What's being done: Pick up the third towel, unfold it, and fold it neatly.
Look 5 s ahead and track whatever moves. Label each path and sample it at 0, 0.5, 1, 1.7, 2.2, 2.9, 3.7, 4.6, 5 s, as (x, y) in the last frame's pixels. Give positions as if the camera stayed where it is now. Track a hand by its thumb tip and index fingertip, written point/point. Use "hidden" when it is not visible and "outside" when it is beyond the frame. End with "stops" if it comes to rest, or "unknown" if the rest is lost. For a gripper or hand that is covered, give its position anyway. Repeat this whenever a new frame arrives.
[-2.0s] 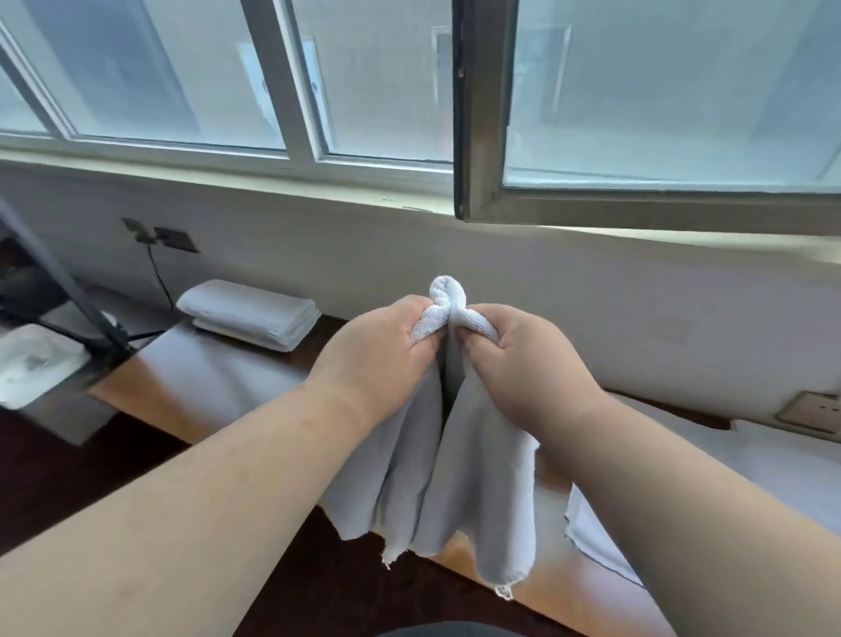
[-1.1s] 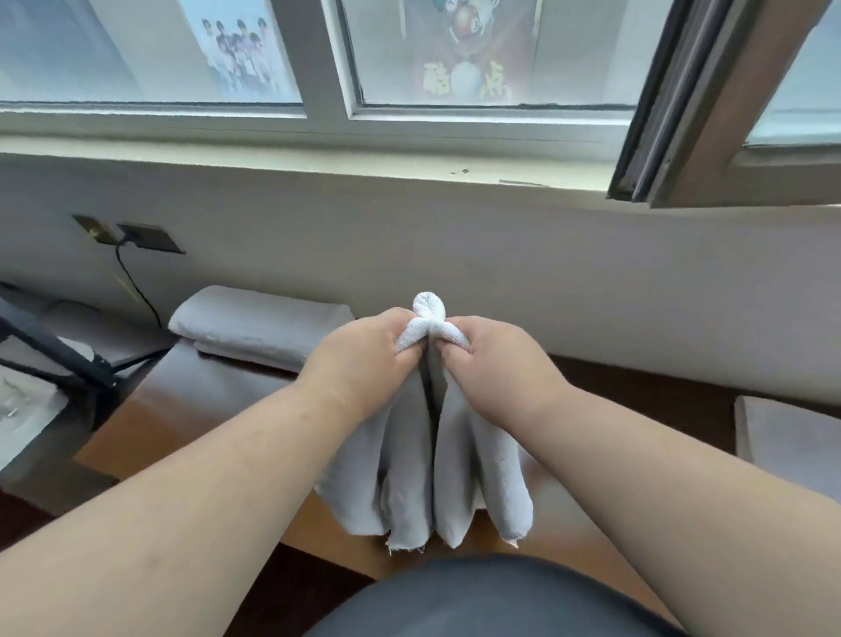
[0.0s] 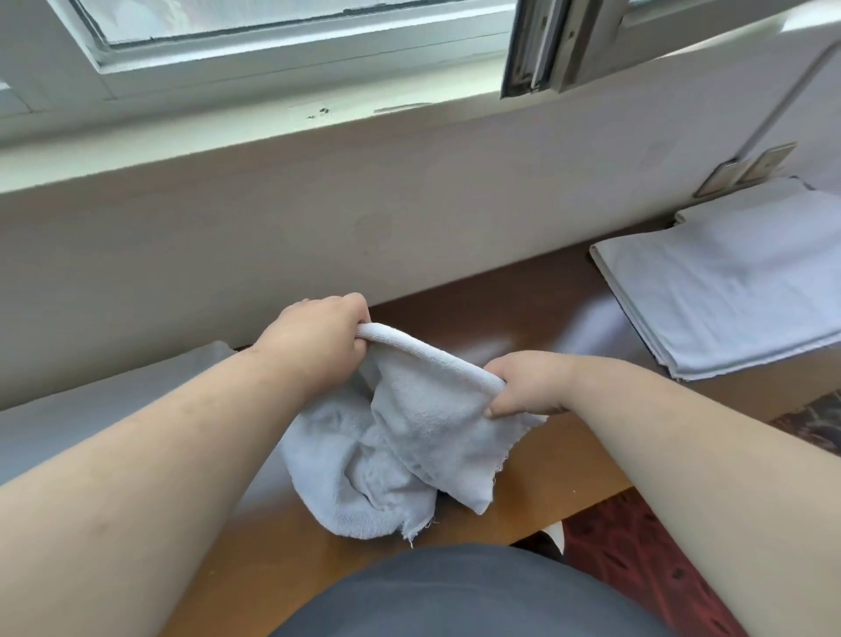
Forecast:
white towel with frayed edges: (401, 440) (429, 432) (421, 418) (432, 418) (424, 368) (454, 393) (486, 424) (480, 382) (454, 407)
left hand: (352, 327)/(361, 327) (548, 318)/(542, 306) (574, 297)/(571, 285) (559, 257)/(549, 258) (562, 321)/(558, 298) (433, 449)/(404, 420) (325, 449)/(310, 454) (342, 430)/(341, 437) (308, 484)/(296, 488)
right hand: (487, 414)/(487, 405) (547, 324)/(546, 319) (553, 352)/(542, 348) (647, 370)/(639, 376) (637, 388)/(639, 378) (544, 429)/(507, 400) (284, 385)/(282, 382) (278, 337)/(259, 348) (263, 360)/(260, 359)

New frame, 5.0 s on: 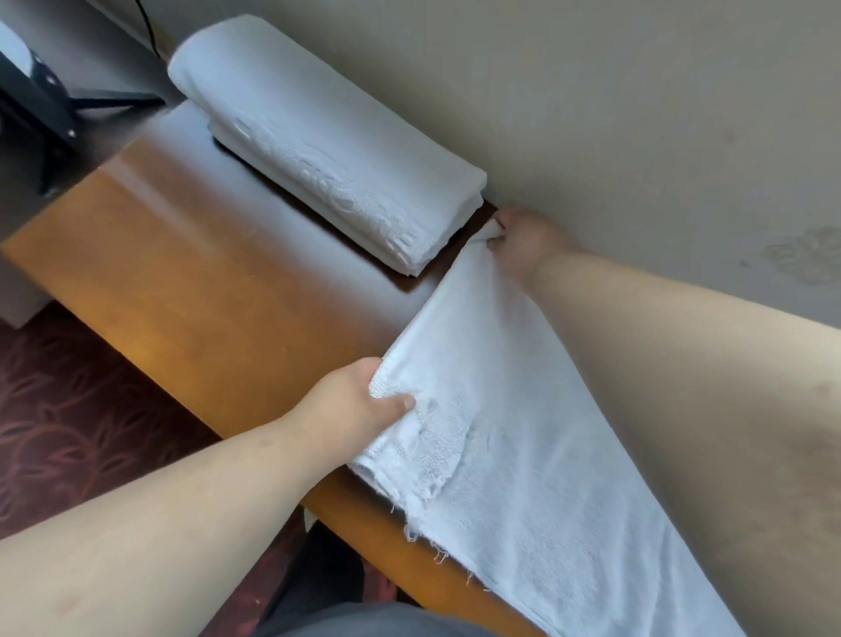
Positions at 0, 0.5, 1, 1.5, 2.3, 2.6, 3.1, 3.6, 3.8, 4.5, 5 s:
white towel with frayed edges: (559, 460) (544, 457) (589, 467) (589, 467) (589, 467) (589, 467) (589, 467) (589, 467) (589, 467) (589, 467) (561, 476)
left hand: (412, 393)/(400, 381) (368, 367)/(353, 389) (340, 389)/(331, 328) (450, 469)/(508, 429) (804, 599)/(831, 551) (812, 600)/outside (611, 486)/(642, 439) (514, 351)/(539, 299) (542, 392)/(593, 359) (776, 604)/(752, 570) outside
right hand: (493, 237)/(488, 231) (495, 235)/(492, 227) (516, 423)/(550, 382) (627, 609)/(690, 585) outside outside outside/(734, 609) (445, 508)/(499, 446) (506, 496)/(553, 457) outside outside

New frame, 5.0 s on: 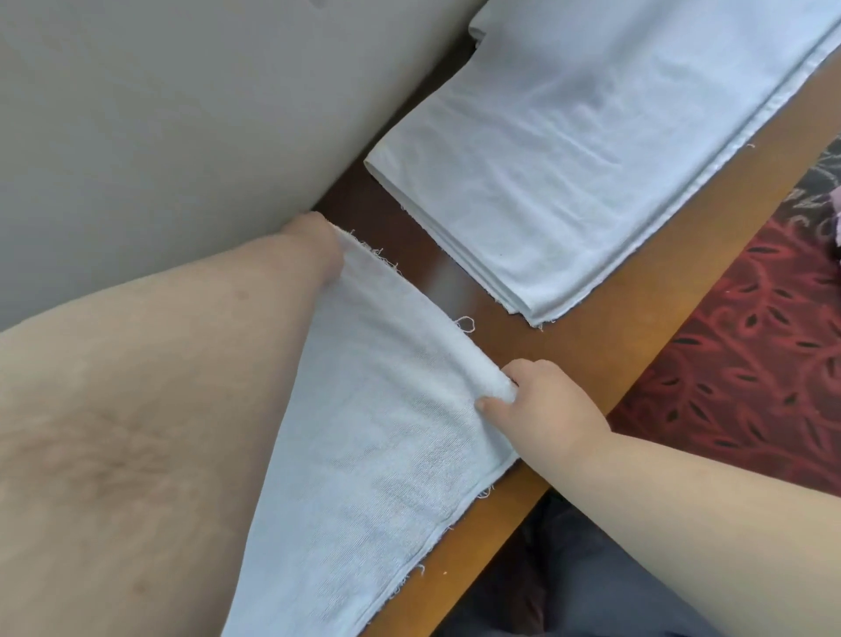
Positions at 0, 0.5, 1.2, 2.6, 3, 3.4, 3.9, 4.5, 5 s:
white towel with frayed edges: (328, 466) (322, 481) (331, 483) (207, 548) (198, 561) (199, 577) (249, 548) (238, 521) (229, 531)
left hand: (325, 246)/(317, 238) (291, 253)/(302, 239) (270, 257)/(279, 234) outside/(5, 564) (33, 582)/outside (111, 631)/(67, 609) (179, 516)/(179, 462) (204, 586)/(176, 542) outside
right hand: (480, 395)/(498, 395) (458, 364)/(490, 314) (472, 426)/(489, 413) outside outside (196, 626)/(181, 567) outside/(253, 619) (343, 622)/(301, 523) (412, 518)/(349, 471)

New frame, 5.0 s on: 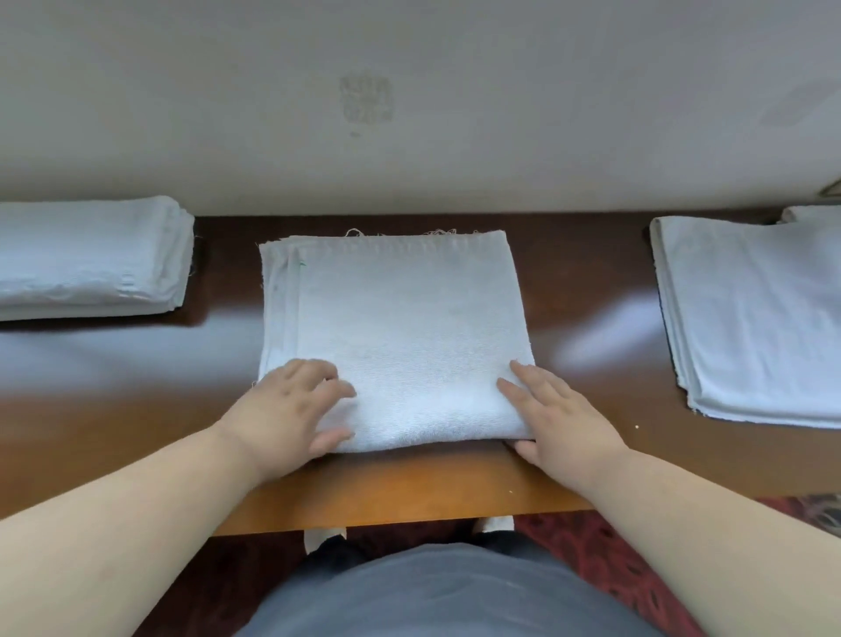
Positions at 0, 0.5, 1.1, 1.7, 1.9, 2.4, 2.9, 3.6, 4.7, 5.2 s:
white towel with frayed edges: (397, 335) (399, 344) (409, 343) (416, 328) (403, 327) (404, 316) (404, 316) (409, 333) outside (14, 235)
left hand: (347, 427)/(347, 388) (297, 440)/(312, 401) (285, 309)/(269, 277) (326, 259)/(327, 227) (408, 334)/(415, 298) (409, 326)/(421, 288) (379, 303)/(396, 271) (336, 286)/(300, 325) outside outside
right hand: (514, 440)/(500, 374) (532, 438)/(514, 398) (540, 296)/(555, 272) (525, 275)/(534, 273) (528, 278)/(536, 271) (459, 318)/(467, 279) (465, 311)/(480, 274) (506, 311)/(528, 354) (133, 156)/(124, 174) (113, 185)/(111, 205)

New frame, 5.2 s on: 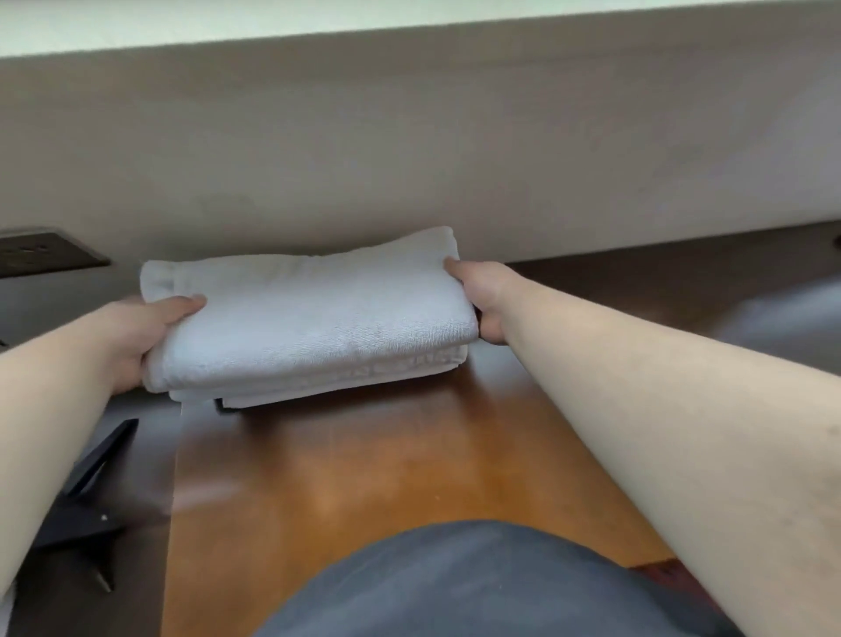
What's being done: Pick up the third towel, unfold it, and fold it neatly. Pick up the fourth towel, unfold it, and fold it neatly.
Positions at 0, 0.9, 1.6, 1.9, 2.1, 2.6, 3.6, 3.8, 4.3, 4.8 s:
white towel with frayed edges: (311, 313) (333, 321) stops
left hand: (206, 298)/(203, 303) (309, 301)/(301, 262) (349, 284)/(336, 244) (521, 256)/(503, 189) (794, 298)/(750, 200) outside outside outside outside outside
right hand: (443, 261)/(435, 279) (367, 308)/(373, 262) (470, 243)/(481, 207) (684, 246)/(698, 195) outside outside outside outside outside outside

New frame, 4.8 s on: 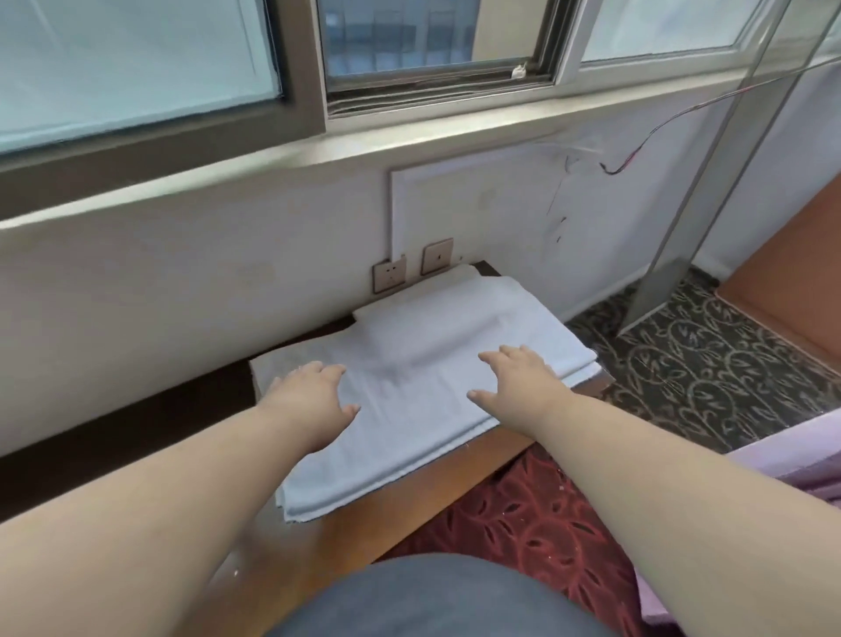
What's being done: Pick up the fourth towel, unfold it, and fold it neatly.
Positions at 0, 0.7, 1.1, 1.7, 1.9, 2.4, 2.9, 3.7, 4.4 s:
white towel with frayed edges: (420, 387) (420, 387) (420, 387) (436, 386) (433, 385) (428, 363) (363, 371) outside outside
left hand: (358, 399)/(340, 361) (397, 325)/(378, 310) (392, 319)/(383, 309) (365, 337)/(346, 333) (343, 338)/(327, 348) (389, 290)/(390, 295) (308, 285)/(305, 300) outside outside
right hand: (470, 388)/(483, 349) (460, 310)/(461, 288) (455, 293)/(450, 280) (472, 286)/(489, 286) (476, 283)/(492, 283) (419, 288)/(412, 299) (328, 306)/(317, 324) outside outside

